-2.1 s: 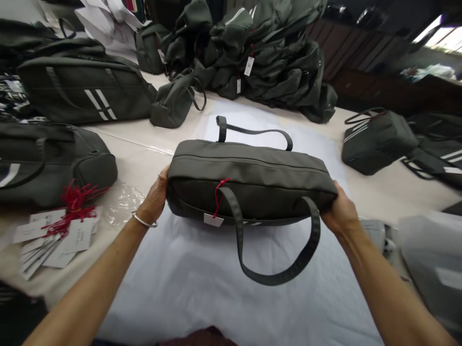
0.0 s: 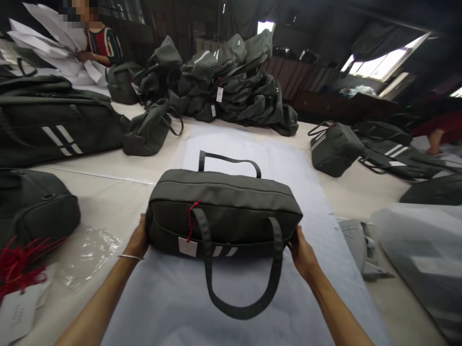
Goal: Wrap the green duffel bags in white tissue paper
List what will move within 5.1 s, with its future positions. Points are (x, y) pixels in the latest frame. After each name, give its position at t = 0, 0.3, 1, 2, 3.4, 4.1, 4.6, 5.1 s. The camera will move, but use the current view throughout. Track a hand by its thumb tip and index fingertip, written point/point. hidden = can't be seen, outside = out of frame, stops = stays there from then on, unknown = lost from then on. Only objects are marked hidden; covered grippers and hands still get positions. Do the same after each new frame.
green duffel bag with white stripes and red-stringed tag: (224, 213) (235, 219) (228, 221) (224, 233) (212, 250) (220, 222) (213, 220) (230, 210)
left hand: (144, 213)/(157, 211) (148, 213)/(157, 211) (217, 139)/(216, 148) (215, 259)/(221, 255) (221, 218)/(225, 197) (225, 273)/(206, 266) (189, 274)/(192, 245) (150, 192)/(165, 193)
right hand: (297, 225)/(286, 222) (297, 226)/(289, 222) (274, 167)/(274, 167) (246, 238)/(242, 245) (235, 220)/(240, 229) (242, 170)/(243, 170) unknown

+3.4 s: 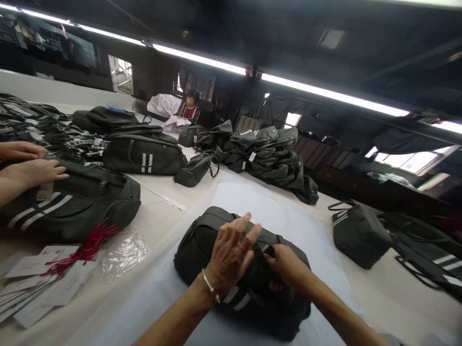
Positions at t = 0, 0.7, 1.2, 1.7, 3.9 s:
green duffel bag with white stripes and red-stringed tag: (242, 272) (242, 260) (247, 248) (248, 255) (252, 283)
left hand: (254, 248)/(261, 232) (241, 308)/(227, 293) (226, 280)/(230, 262) (198, 216)/(202, 221) (192, 234)/(197, 231)
right hand: (259, 257)/(261, 266) (265, 222)/(266, 222) unknown

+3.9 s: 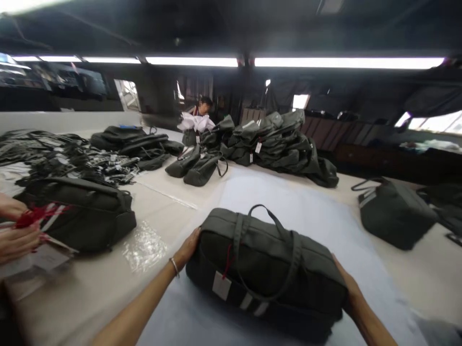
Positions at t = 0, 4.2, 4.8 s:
green duffel bag with white stripes and red-stringed tag: (266, 271) (251, 338) (251, 338)
white tissue paper sheet: (235, 327) (268, 292) (257, 289)
left hand: (200, 228)/(207, 225) (197, 294)/(191, 302) (258, 309)/(272, 262)

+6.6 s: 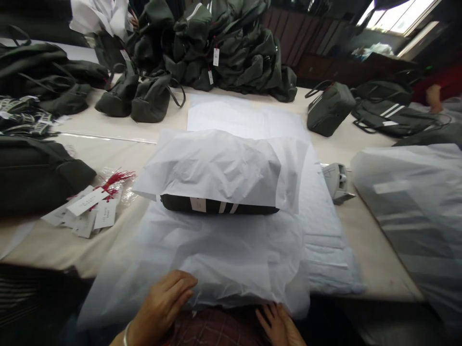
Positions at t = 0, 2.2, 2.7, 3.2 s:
white tissue paper sheet: (220, 223) hidden (232, 184) (242, 159)
left hand: (188, 294)/(197, 286) (254, 156)/(276, 127) (258, 199)/(268, 185) (259, 185)/(264, 197)

